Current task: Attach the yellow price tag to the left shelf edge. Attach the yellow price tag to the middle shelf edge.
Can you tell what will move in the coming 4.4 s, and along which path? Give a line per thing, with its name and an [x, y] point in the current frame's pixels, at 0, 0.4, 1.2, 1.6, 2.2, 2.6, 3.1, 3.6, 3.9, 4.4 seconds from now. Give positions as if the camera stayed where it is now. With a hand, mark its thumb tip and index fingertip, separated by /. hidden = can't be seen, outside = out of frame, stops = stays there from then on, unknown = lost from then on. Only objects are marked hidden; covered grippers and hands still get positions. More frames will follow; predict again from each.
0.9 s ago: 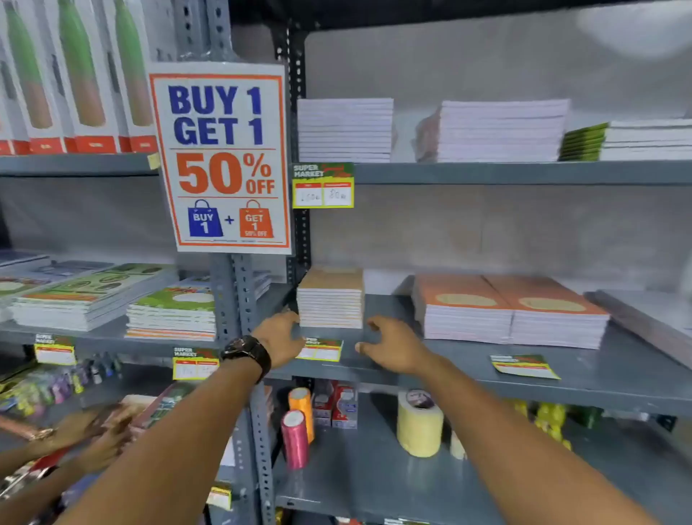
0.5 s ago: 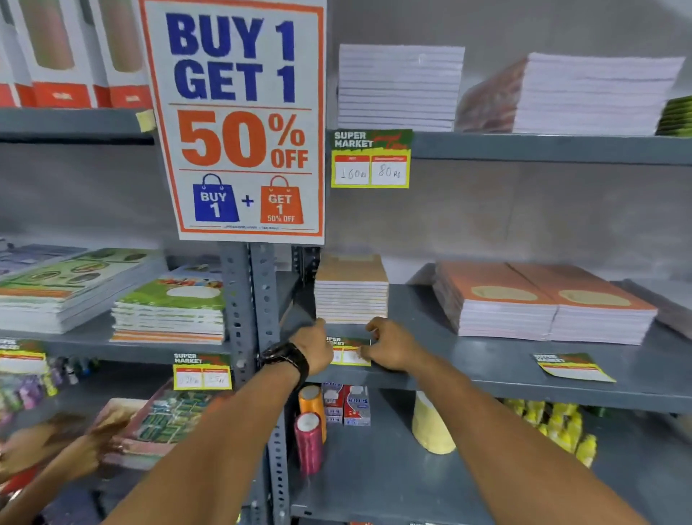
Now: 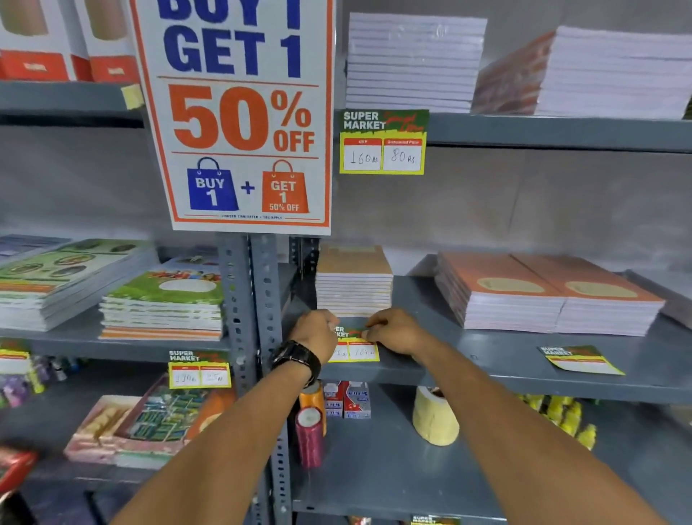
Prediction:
yellow supermarket price tag: [353, 346] [355, 352] [348, 386] [348, 385] [344, 386] [349, 384] [363, 387] stops
yellow supermarket price tag: [582, 360] [582, 360] [582, 360] [582, 360] [582, 360] [582, 360] [582, 360] [582, 360] [577, 361] [616, 384]
left hand: [324, 328]/[338, 325] [345, 335]/[347, 329] [340, 367]/[347, 362] [339, 367]/[347, 366] [338, 363]/[338, 357] [332, 363]/[340, 357] [416, 382]/[418, 331] [571, 352]/[539, 326] [573, 357]/[559, 336] [603, 379]/[600, 368]
right hand: [362, 336]/[364, 330] [362, 339]/[363, 326] [365, 373]/[360, 370] [365, 375]/[363, 375] [344, 376]/[366, 358] [356, 377]/[370, 364] [470, 366]/[474, 358] [602, 361]/[593, 338] [596, 361]/[587, 348] [625, 382]/[620, 373]

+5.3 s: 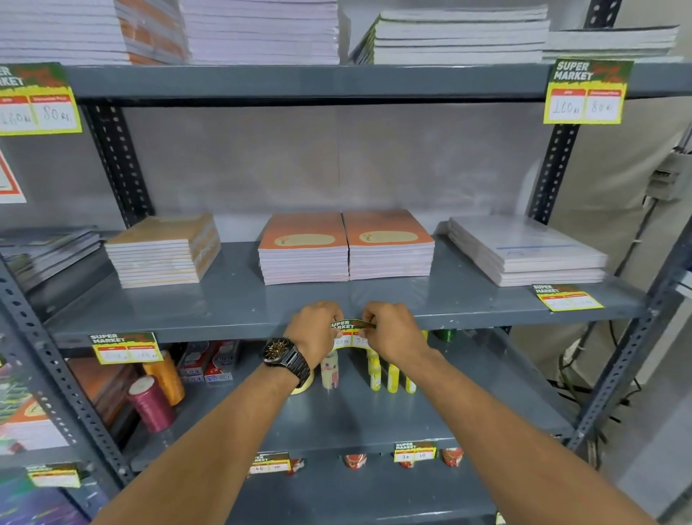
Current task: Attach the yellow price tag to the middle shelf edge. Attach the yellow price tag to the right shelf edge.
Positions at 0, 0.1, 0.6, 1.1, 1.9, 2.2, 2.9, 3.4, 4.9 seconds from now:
yellow supermarket price tag: [350, 334] [350, 334] [351, 335] [345, 337] [365, 338] stops
yellow supermarket price tag: [567, 298] [567, 298] [567, 298] [567, 298] [567, 298] [560, 299] [565, 303] [574, 327] [568, 328]
left hand: [339, 331]/[338, 321] [338, 330]/[338, 319] [339, 327]/[336, 318] [337, 327]/[326, 315] [389, 300]/[391, 302] [495, 303]/[491, 305] [553, 288]/[546, 277] [555, 310]/[569, 313] [558, 307]/[563, 307]
right hand: [365, 332]/[367, 327] [365, 331]/[366, 328] [367, 330]/[374, 319] [352, 326]/[366, 313] [478, 307]/[464, 296] [581, 306]/[569, 295] [574, 292]/[579, 275] [585, 315]/[581, 309] [588, 317]/[588, 310]

